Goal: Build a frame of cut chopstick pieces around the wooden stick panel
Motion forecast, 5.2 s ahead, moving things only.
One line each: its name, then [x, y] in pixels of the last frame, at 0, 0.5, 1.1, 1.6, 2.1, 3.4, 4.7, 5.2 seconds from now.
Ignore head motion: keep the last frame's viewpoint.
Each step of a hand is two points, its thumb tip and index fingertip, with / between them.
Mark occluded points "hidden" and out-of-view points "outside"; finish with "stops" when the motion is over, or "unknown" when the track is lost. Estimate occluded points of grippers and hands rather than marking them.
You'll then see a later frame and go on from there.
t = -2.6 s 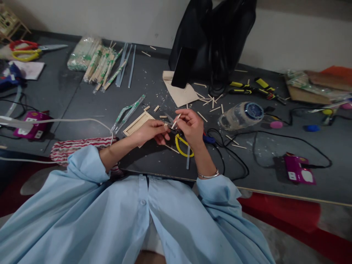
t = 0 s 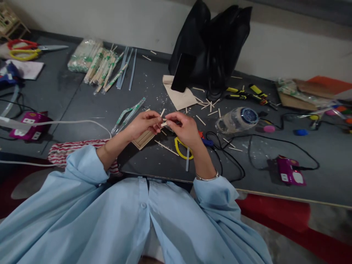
cut chopstick piece: [162, 113] [161, 107] [151, 120] [152, 120] [152, 120] [155, 123] [166, 120] [165, 118]
short chopstick piece: [164, 124] [161, 114] [165, 119] [167, 121] [167, 122] [168, 126] hidden hidden
left hand: [164, 119]/[161, 121] [162, 114]/[162, 113] [166, 122]/[162, 121] [167, 123]/[164, 123] [166, 124]/[163, 123] [169, 129]/[164, 129] [169, 125]/[170, 121] [166, 124]/[168, 122]
right hand: [167, 121]/[164, 119] [165, 131]/[164, 135] [169, 119]/[169, 122] [167, 120]/[168, 124] [166, 122]/[167, 125] [169, 122]/[170, 125] [166, 124]/[165, 126] [169, 123]/[167, 123]

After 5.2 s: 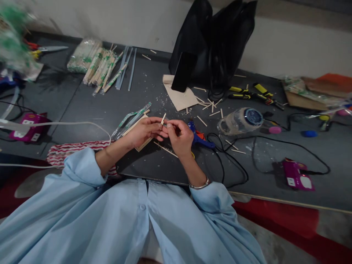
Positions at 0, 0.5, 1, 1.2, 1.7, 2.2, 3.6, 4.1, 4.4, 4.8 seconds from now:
cut chopstick piece: [163, 119] [161, 118] [162, 118] [163, 117] [159, 113] [152, 104] [159, 112] [161, 114] [161, 114] [163, 117]
left hand: [165, 125]/[167, 123] [163, 125]/[166, 122] [164, 125]/[165, 125] [164, 124]/[164, 125] [163, 121]/[162, 121] [158, 111]/[157, 111] [164, 119]/[164, 120] [163, 121]/[164, 121] [164, 120]/[165, 122] [167, 125]/[166, 126]
right hand: [168, 124]/[166, 124] [159, 130]/[160, 120] [161, 129]/[161, 122] [161, 129]/[161, 122] [162, 128]/[164, 119] [164, 127]/[163, 122] [163, 127]/[168, 108] [162, 127]/[160, 116] [163, 126]/[160, 118] [163, 125]/[164, 116]

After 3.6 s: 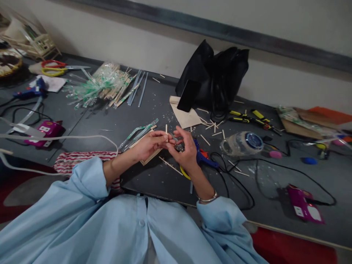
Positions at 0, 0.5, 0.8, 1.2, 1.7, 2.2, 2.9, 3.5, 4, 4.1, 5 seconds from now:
cut chopstick piece: [166, 130] [167, 131] [167, 132] [170, 134] [167, 133] [150, 112] hidden hidden [149, 114] [153, 117] [160, 125]
clear green chopstick wrapper: [144, 131] [144, 131] [144, 131] [144, 131] [144, 131] [144, 131] [145, 122] [135, 122] stops
bent clear green chopstick wrapper: [134, 132] [134, 132] [134, 132] [134, 132] [134, 132] hidden hidden [126, 108] [119, 118] stops
left hand: [170, 136]/[170, 137] [169, 138]/[169, 138] [171, 138]/[171, 139] [173, 142]/[171, 143] [173, 140]/[171, 143] [149, 119]/[151, 118] [137, 129]/[139, 131] [126, 108]/[128, 107] [150, 119]/[151, 116] [155, 122]/[156, 120] [162, 128]/[162, 129]
right hand: [168, 143]/[175, 126] [167, 143]/[166, 133] [168, 142]/[166, 134] [169, 142]/[169, 133] [170, 139]/[168, 139] [167, 147]/[169, 151] [163, 147]/[164, 150] [163, 147]/[163, 150] [167, 143]/[165, 145] [172, 139]/[169, 141] [193, 133]/[192, 134]

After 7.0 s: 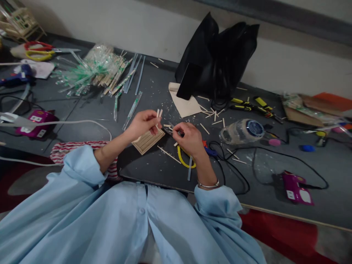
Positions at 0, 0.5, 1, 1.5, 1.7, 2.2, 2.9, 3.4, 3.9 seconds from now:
blue hot glue gun: [209, 150] [209, 150] [209, 150] [209, 150] [209, 150] [209, 150] [209, 150] [209, 150] [198, 146]
cut chopstick piece: [158, 114] [163, 121] stops
cut chopstick piece: [161, 114] [167, 140] stops
left hand: [162, 119]/[159, 121] [167, 126]/[167, 128] [168, 123]/[169, 125] [162, 122]/[166, 122] [165, 124]/[168, 125] [167, 125]/[168, 126] stops
right hand: [174, 131]/[173, 133] [176, 125]/[175, 122] [166, 128]/[166, 129] [164, 130]/[167, 119] [163, 132]/[165, 118] [163, 131]/[166, 119] [190, 125]/[191, 118] [213, 152]/[215, 146] [203, 151]/[203, 141]

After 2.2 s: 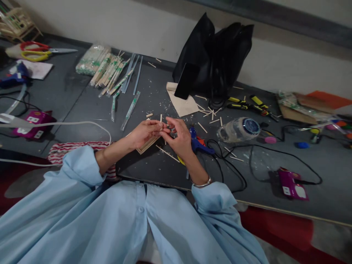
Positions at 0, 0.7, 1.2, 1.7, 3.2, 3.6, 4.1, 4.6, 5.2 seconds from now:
red and yellow scissors: [180, 159] [180, 159] [180, 159] [180, 159] [195, 142] [175, 136] [171, 141] [174, 141] [175, 140]
blue hot glue gun: [197, 144] [197, 144] [197, 144] [195, 144] [214, 149] stops
cut chopstick piece: [161, 119] [160, 116] [160, 117] [161, 118] [157, 110] [161, 116] [165, 125] [165, 123] [167, 122]
left hand: [165, 124]/[166, 125] [164, 122]/[164, 125] [165, 123]/[165, 126] [166, 124]/[165, 127] [161, 117]/[163, 120] [165, 123]/[164, 126] [165, 132]/[161, 134] [165, 129]/[164, 133] [168, 129]/[166, 133]
right hand: [162, 130]/[164, 118] [188, 124]/[189, 117] [211, 150]/[213, 144] [201, 149]/[201, 139] [184, 147]/[189, 133] [169, 136]/[171, 127] [167, 141]/[165, 133] stops

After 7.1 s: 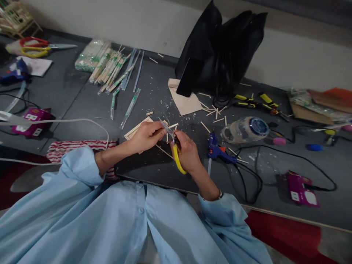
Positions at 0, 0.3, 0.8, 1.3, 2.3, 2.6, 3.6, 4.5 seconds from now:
red and yellow scissors: [174, 143] [172, 141] [174, 143] [172, 141] [195, 133] stops
cut chopstick piece: [173, 126] [172, 124] [173, 127] [159, 106] [168, 137] hidden hidden [169, 132]
left hand: [168, 129]/[162, 136] [164, 129]/[163, 133] [167, 130]/[163, 135] [155, 110]/[153, 116] [161, 137]/[162, 140] [158, 134]/[159, 135] [163, 118]/[161, 119] [171, 132]/[170, 132]
right hand: [173, 142]/[168, 135] [170, 140]/[167, 131] [172, 141]/[167, 132] [174, 141]/[169, 125] [171, 137]/[168, 142] [180, 134]/[174, 139] [170, 139]/[169, 139] [168, 135]/[167, 142]

